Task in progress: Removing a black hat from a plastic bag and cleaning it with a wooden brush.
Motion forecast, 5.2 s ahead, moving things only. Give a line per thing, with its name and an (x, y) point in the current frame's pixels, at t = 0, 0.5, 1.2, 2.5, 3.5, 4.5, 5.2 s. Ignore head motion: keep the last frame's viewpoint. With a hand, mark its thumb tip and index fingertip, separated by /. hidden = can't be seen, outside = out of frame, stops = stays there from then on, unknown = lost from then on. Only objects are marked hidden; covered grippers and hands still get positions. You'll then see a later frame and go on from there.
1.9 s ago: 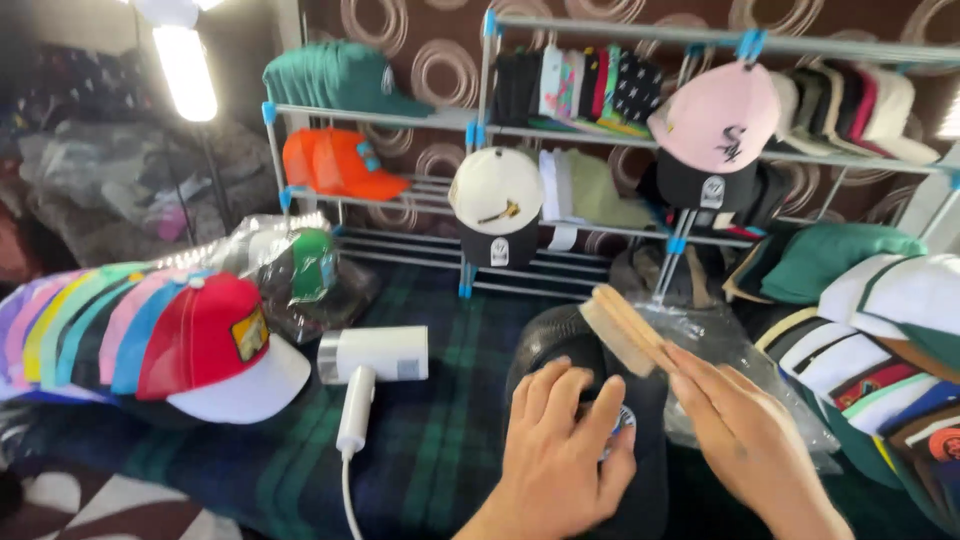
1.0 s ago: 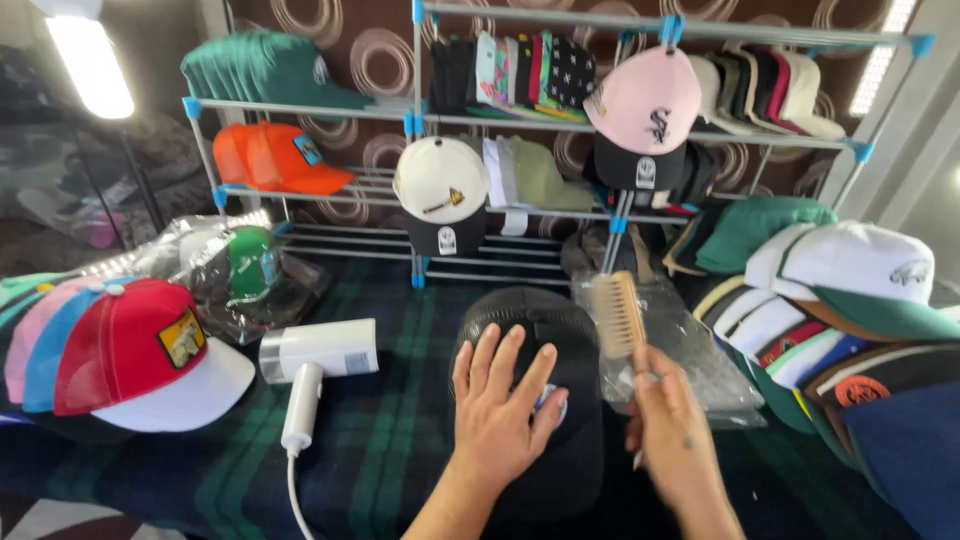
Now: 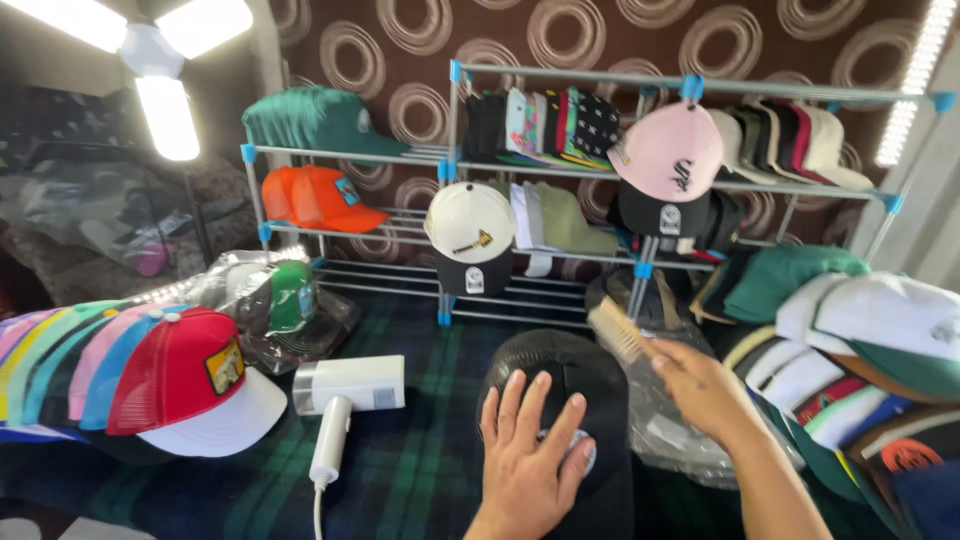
wooden brush: (619, 332) (612, 311) (601, 282) (549, 314) (575, 322) (581, 349) (556, 312)
left hand: (589, 438)/(582, 396) (587, 436)/(580, 396) (565, 373)/(549, 340) (518, 321)/(521, 329) (536, 338)/(537, 325) (529, 370)/(545, 346) (535, 312)/(522, 329)
right hand: (646, 358)/(636, 352) (628, 373)/(614, 377) (626, 333)/(629, 322) (568, 419)/(572, 389) stops

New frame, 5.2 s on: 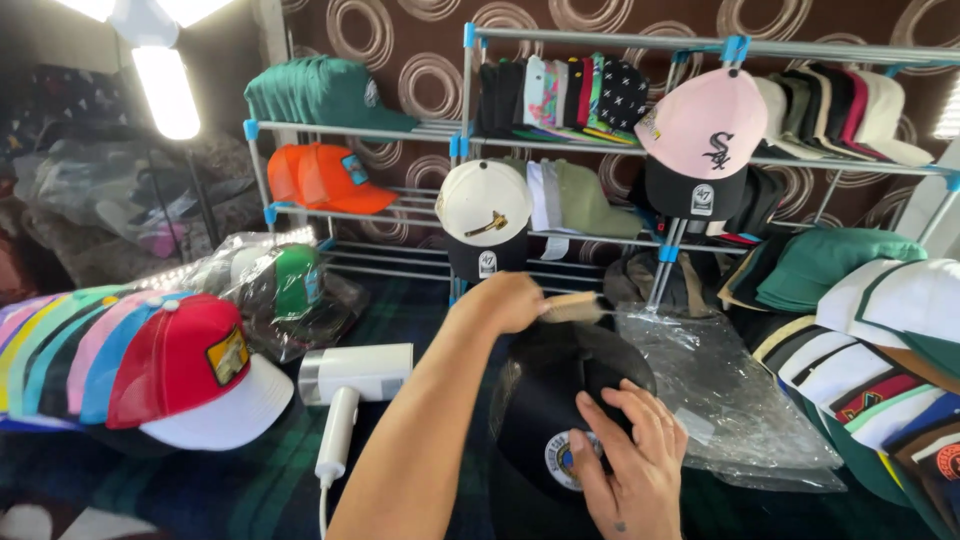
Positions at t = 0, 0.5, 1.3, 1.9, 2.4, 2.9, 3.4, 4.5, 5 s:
wooden brush: (569, 307) (608, 337) (511, 330) (473, 429) (540, 366) (466, 378) (568, 350) (554, 339) (640, 341)
left hand: (545, 308)/(531, 325) (558, 321)/(569, 312) (480, 354)/(477, 370) (462, 462)/(453, 439) (495, 425)/(495, 382) (438, 430)/(444, 411) (489, 403)/(513, 353) (572, 449)/(557, 418) (583, 426)/(562, 387)
right hand: (577, 432)/(580, 399) (575, 431)/(580, 399) (573, 442)/(618, 382) (563, 455)/(614, 385) (566, 455)/(616, 385) (566, 453)/(619, 384) (562, 452)/(614, 383) (621, 394)/(612, 353) (682, 387)/(665, 391)

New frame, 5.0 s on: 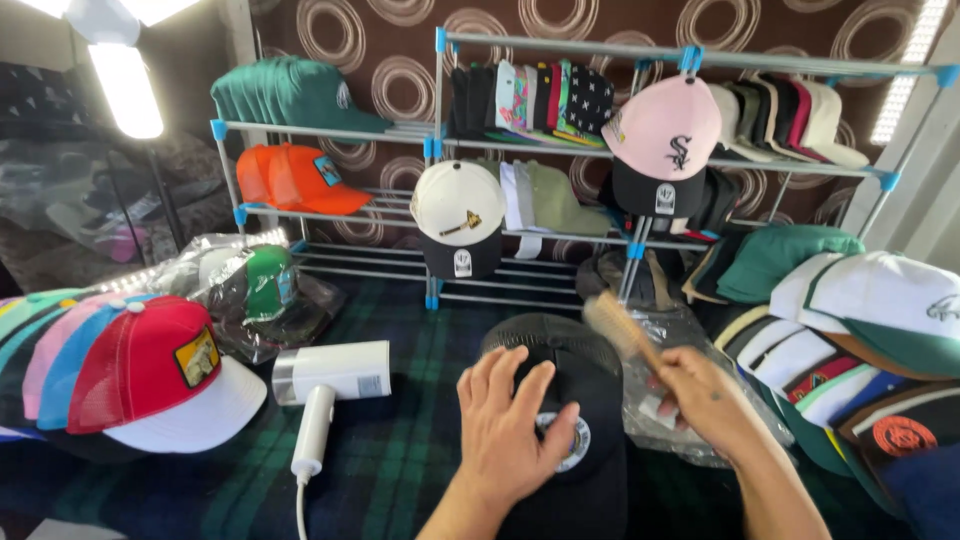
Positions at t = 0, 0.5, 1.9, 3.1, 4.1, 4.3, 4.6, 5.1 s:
wooden brush: (619, 328) (637, 371) hidden (512, 445) (591, 515) (690, 472) (513, 469) (713, 484)
left hand: (572, 407)/(551, 372) (580, 419)/(550, 376) (578, 420)/(550, 385) (464, 496)/(519, 483) (502, 516)/(510, 522) (501, 512)/(509, 527) (502, 527)/outside (499, 521)/(511, 522)
right hand: (660, 370)/(644, 375) (674, 440)/(673, 403) (639, 390)/(615, 397) (569, 512)/(551, 465) outside (734, 518)/(724, 519) (563, 517)/(570, 512) (754, 537)/(752, 522)

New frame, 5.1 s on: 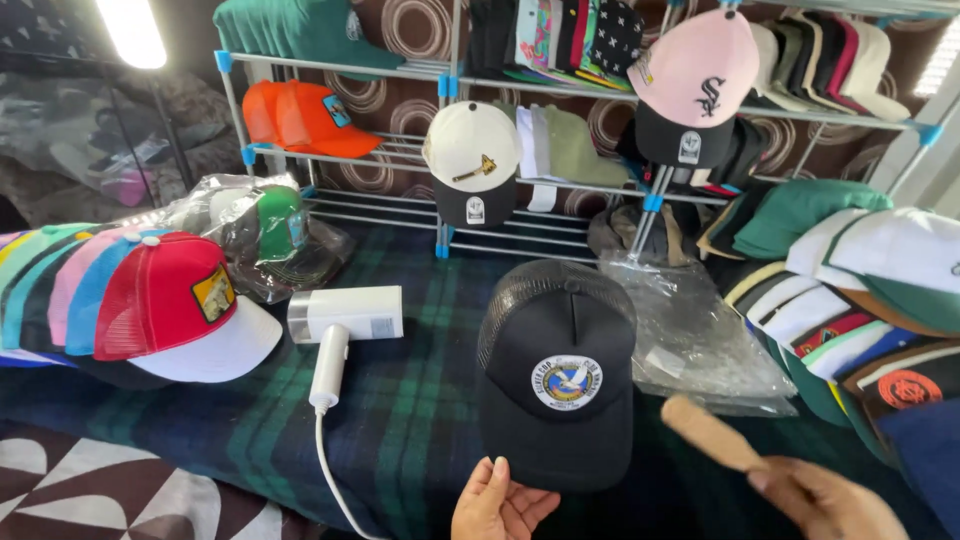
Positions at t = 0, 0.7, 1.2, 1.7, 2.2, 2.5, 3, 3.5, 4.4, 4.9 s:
wooden brush: (711, 435) (609, 429) (553, 398) (621, 284) (624, 278) (656, 322) (613, 291) (597, 278) (637, 325) (663, 357)
left hand: (501, 460)/(513, 462) (528, 467)/(530, 442) (496, 439)/(462, 424) (528, 424)/(535, 402) (589, 362)/(573, 315) (584, 359)/(569, 319) (584, 333)/(553, 318) (587, 338)/(556, 310) stops
right hand: (746, 483)/(745, 471) (678, 454)/(679, 420) (627, 414)/(630, 388) (660, 324)/(668, 352) (655, 320)/(646, 353) (682, 360)/(668, 348) (653, 348)/(646, 326) (646, 321)/(637, 302) (654, 318)/(637, 335) (666, 410)/(655, 397)

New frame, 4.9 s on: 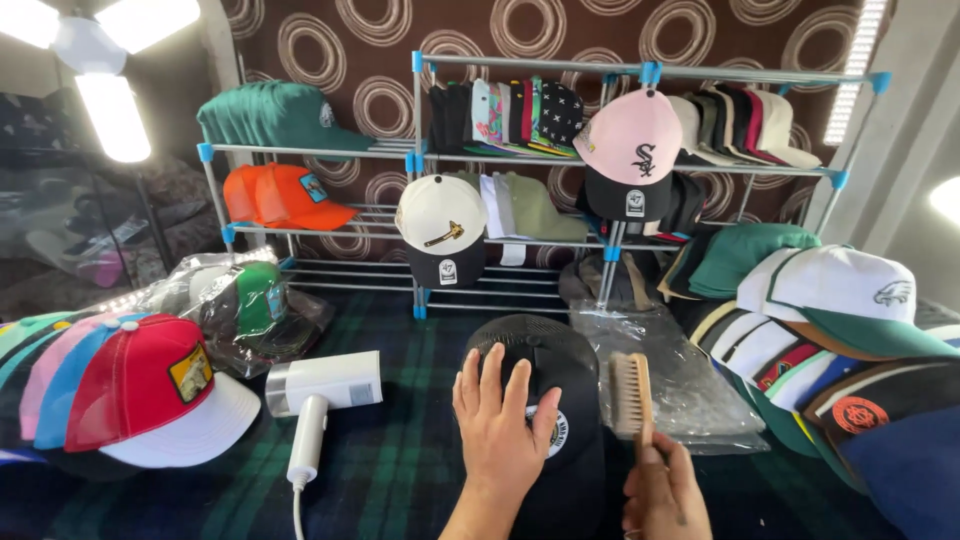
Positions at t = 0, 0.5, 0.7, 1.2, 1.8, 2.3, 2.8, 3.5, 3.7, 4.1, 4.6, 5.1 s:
wooden brush: (633, 396) (577, 322) (606, 400) (604, 366) (603, 295) (568, 331) (454, 350) (483, 293) (523, 310) (457, 315) (443, 350) (470, 348)
left hand: (557, 389)/(527, 363) (553, 389)/(524, 363) (556, 389)/(527, 364) (553, 390)/(525, 364) (559, 373)/(534, 348) (540, 332)/(550, 305) (423, 352)/(430, 354) (444, 319)/(469, 304) (493, 314)/(501, 315) (440, 354)/(440, 338) (434, 398)/(427, 369) (449, 397)/(447, 363)
right hand: (641, 448)/(630, 436) (614, 355)/(603, 347) (621, 399)/(609, 404) (644, 416)/(631, 398) (612, 356)/(622, 344) (527, 413)/(529, 380) (524, 417)/(523, 386) (531, 413)/(530, 379) (558, 385)/(552, 372) (552, 327)/(538, 319) stops

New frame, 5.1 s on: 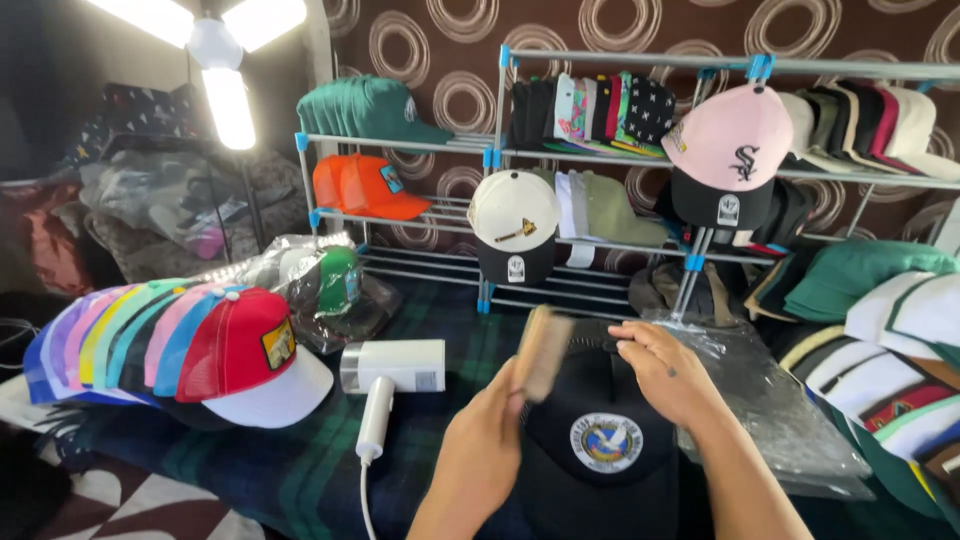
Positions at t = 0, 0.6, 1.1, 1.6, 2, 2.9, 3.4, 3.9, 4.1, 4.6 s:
wooden brush: (540, 354) (551, 321) (575, 307) (550, 329) (637, 323) (586, 307) (603, 313) (606, 334) (518, 363) (504, 416)
left hand: (516, 401)/(514, 366) (516, 357)/(526, 345) (531, 324)/(544, 318) (524, 340)/(536, 344) (589, 309)/(598, 306) (544, 316)/(546, 327) (554, 326)/(563, 323) (549, 356)/(568, 332) (486, 409)/(496, 399) (497, 456)/(496, 454)
right hand: (630, 344)/(609, 329) (663, 365)/(651, 358) (636, 393)/(641, 370) (627, 405)/(629, 378) stops

